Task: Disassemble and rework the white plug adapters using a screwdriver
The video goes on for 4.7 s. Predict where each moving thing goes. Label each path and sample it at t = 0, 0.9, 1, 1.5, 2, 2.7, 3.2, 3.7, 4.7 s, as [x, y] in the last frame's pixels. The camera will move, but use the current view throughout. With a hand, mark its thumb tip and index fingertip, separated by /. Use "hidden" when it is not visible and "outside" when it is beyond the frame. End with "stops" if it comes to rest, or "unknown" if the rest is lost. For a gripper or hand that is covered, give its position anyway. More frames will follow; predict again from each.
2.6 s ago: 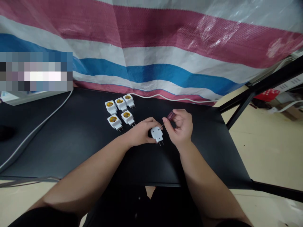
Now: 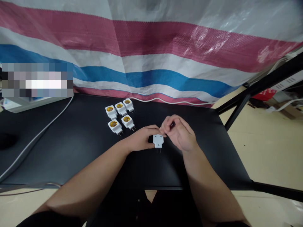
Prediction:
purple-handled screwdriver: [169, 127] [167, 128] [170, 128] [171, 129] [171, 128] [167, 128] [177, 124] [163, 132] [159, 133]
left hand: [157, 145]/[168, 138] [157, 144]/[166, 139] [157, 144]/[166, 138] [157, 144]/[167, 138] [157, 145]/[167, 138] [158, 145]/[167, 138] [158, 145]/[167, 138] [157, 144]/[166, 139] [156, 145]/[158, 142]
right hand: [174, 118]/[167, 125] [173, 120]/[165, 126] [175, 119]/[165, 126] [176, 120]/[168, 124] [176, 120]/[171, 122] [172, 120]/[165, 126] [188, 117]/[179, 121] [164, 128]/[168, 127] [161, 133]/[154, 135]

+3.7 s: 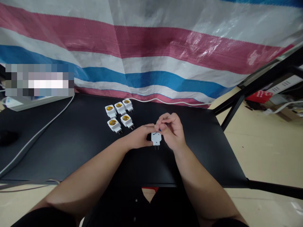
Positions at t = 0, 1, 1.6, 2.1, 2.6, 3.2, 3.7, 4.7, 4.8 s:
left hand: [155, 143]/[163, 137] [154, 143]/[156, 141] [154, 143]/[158, 140] [155, 143]/[159, 139] [155, 143]/[157, 141] [155, 143]/[159, 139] [156, 143]/[159, 140] [154, 143]/[158, 139] [154, 143]/[160, 139]
right hand: [161, 126]/[165, 125] [158, 130]/[152, 132] [163, 123]/[156, 130] [163, 123]/[154, 128] [160, 125]/[153, 130] [164, 124]/[155, 125] [163, 127]/[159, 127] [163, 125]/[157, 128] [167, 120]/[156, 130]

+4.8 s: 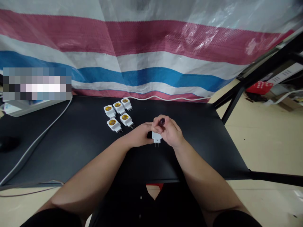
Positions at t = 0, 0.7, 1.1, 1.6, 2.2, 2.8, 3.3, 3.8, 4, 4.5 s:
purple-handled screwdriver: [161, 122] [170, 118] [167, 119] [167, 120] [169, 118] [175, 117] [168, 120] [162, 125] [164, 126] [161, 123]
white adapter back cover: [157, 137] [156, 133] [156, 134] [157, 134] [157, 133] [155, 131] stops
white adapter body with prongs: [157, 139] [156, 135] [156, 135] [157, 136] [157, 135] [155, 133] stops
left hand: [155, 140]/[160, 136] [155, 138]/[161, 130] [154, 138]/[156, 130] [156, 138]/[159, 130] [156, 138]/[157, 132] [153, 135]/[152, 130] stops
right hand: [166, 116]/[156, 127] [179, 111]/[170, 120] [174, 113]/[165, 121] [173, 113]/[165, 123] [176, 110]/[169, 121] [184, 106]/[178, 120] [174, 113]/[168, 124] [159, 126]/[157, 128] [155, 127]/[159, 125] [157, 126]/[160, 120]

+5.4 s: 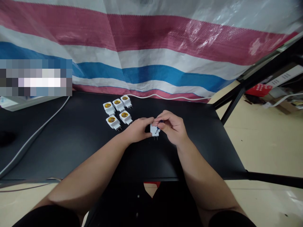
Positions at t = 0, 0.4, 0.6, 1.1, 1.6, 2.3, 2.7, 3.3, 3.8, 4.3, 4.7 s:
purple-handled screwdriver: [160, 124] [163, 122] [161, 122] [162, 124] [163, 124] [160, 125] [164, 123] [173, 115] [164, 119] hidden hidden
white adapter back cover: [155, 130] [155, 131] [155, 133] [155, 133] [155, 133] [155, 133] [155, 131] [156, 129] [153, 127] [155, 124] [155, 125]
white adapter body with prongs: [155, 132] [155, 133] [155, 134] [155, 134] [155, 135] [155, 134] [155, 133] [156, 131] [153, 129] [155, 125] [154, 126]
left hand: [153, 134]/[156, 127] [155, 134]/[158, 128] [155, 134]/[157, 128] [156, 134]/[156, 129] [155, 134]/[156, 129] [156, 134]/[156, 129] [155, 134]/[156, 129] [152, 133]/[156, 125] [150, 131]/[160, 123] [146, 122]/[153, 113] [156, 132]/[157, 121]
right hand: [157, 125]/[156, 123] [165, 118]/[156, 123] [162, 122]/[160, 121] [164, 123]/[160, 124] [167, 120]/[157, 124] [165, 120]/[159, 127] [170, 114]/[163, 124] [179, 103]/[171, 106] [162, 121]/[161, 116] [159, 128]/[155, 125] [157, 130]/[156, 123]

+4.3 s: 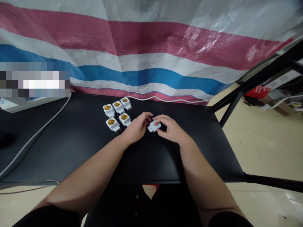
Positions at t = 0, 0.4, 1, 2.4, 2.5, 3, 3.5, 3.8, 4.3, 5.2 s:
left hand: [146, 125]/[152, 116] [155, 134]/[156, 124] [153, 134]/[155, 125] [153, 133]/[154, 125] stops

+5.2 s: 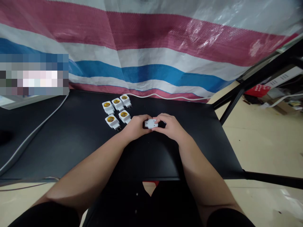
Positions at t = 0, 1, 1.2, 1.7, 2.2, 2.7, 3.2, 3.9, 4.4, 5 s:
white adapter back cover: [151, 124] [152, 120] [152, 120] [152, 120] [151, 120] [151, 119] [151, 118] [151, 118] [148, 116] [152, 129]
white adapter body with prongs: [151, 125] [152, 122] [152, 122] [152, 122] [151, 122] [151, 121] [151, 121] [153, 124] [154, 123] [163, 112]
left hand: [152, 130]/[152, 122] [156, 127]/[156, 117] [156, 127]/[156, 116] [157, 128]/[155, 116] [157, 127]/[155, 115] [156, 126]/[155, 115] [157, 126]/[155, 114] [157, 125]/[154, 114] [153, 122]/[151, 111] [154, 136]/[156, 126]
right hand: [152, 129]/[156, 125] [158, 122]/[155, 116] [158, 122]/[155, 116] [158, 121]/[156, 116] [157, 120]/[155, 115] [158, 119]/[155, 115] [156, 119]/[155, 115] [156, 118]/[155, 115] [158, 119]/[156, 115] [170, 110]/[166, 107]

